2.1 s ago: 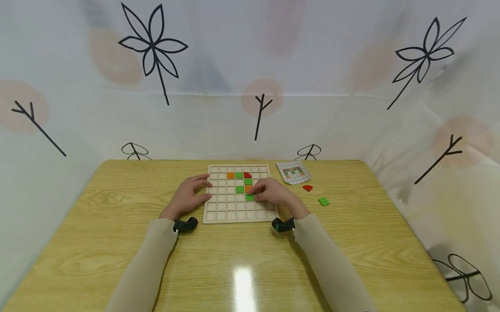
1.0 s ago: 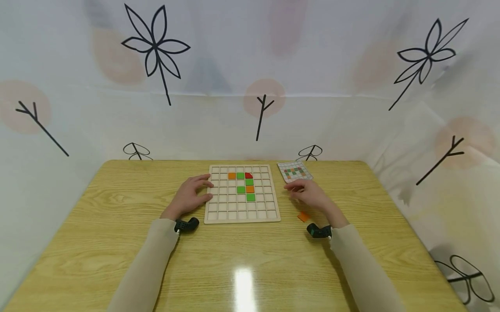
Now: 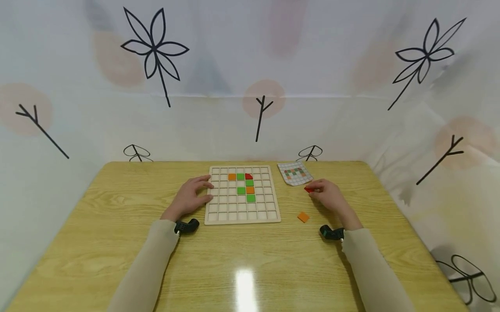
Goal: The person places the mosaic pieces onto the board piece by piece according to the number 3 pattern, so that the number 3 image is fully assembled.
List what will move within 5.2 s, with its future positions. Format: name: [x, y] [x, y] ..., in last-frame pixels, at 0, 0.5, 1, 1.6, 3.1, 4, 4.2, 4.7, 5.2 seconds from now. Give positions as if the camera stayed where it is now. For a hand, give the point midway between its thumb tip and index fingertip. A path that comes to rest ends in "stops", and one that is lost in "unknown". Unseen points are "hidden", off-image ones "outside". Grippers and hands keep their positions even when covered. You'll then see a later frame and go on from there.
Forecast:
red quarter-circle mosaic piece: [309, 190] [309, 190] [309, 189] [311, 189] [269, 200] [253, 207] stops
right hand: [316, 191] [316, 191] [316, 190] [316, 192] [273, 202] [259, 208] stops

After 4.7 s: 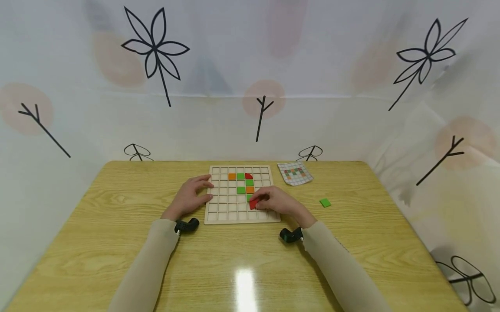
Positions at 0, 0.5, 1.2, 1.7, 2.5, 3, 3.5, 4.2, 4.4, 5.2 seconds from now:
right hand: [260, 204] [258, 206] [256, 207] [256, 205] [275, 194] [302, 192] [323, 195] [330, 203] stops

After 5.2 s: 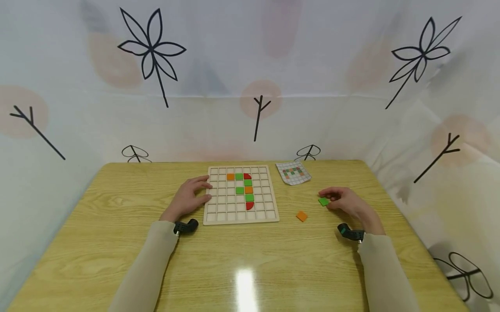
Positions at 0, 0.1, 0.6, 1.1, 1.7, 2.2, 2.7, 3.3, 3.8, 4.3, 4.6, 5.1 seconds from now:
green square mosaic piece: [323, 201] [323, 201] [322, 201] [320, 201] [319, 201] [310, 200] [291, 200] [272, 200] [257, 201] [244, 203] stops
right hand: [330, 201] [330, 201] [326, 202] [326, 200] [324, 201] [315, 201] [296, 202] [276, 201] [262, 202] [249, 205] stops

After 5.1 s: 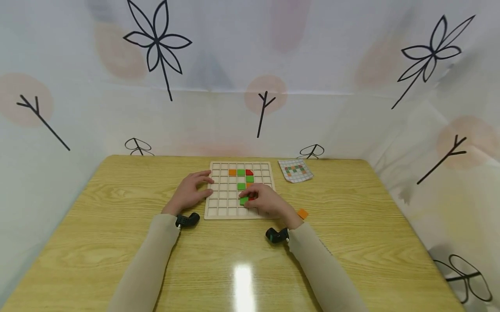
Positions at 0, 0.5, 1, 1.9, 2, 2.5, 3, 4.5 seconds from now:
right hand: [248, 202] [248, 202] [248, 203] [248, 204] [248, 205] [250, 197] [268, 194] [307, 212]

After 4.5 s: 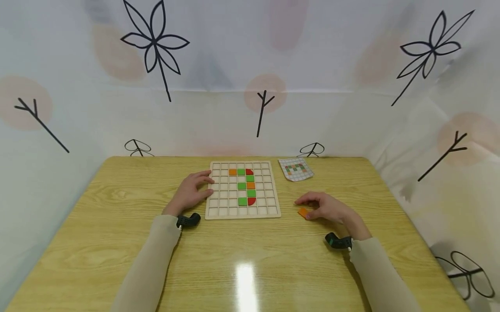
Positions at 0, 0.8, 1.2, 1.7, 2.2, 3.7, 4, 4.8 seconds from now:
orange square mosaic piece: [303, 212] [302, 209] [302, 209] [301, 207] [294, 201] [240, 201] [236, 201] [234, 203]
right hand: [307, 211] [307, 211] [305, 211] [304, 208] [297, 204] [245, 203] [240, 203] [238, 205]

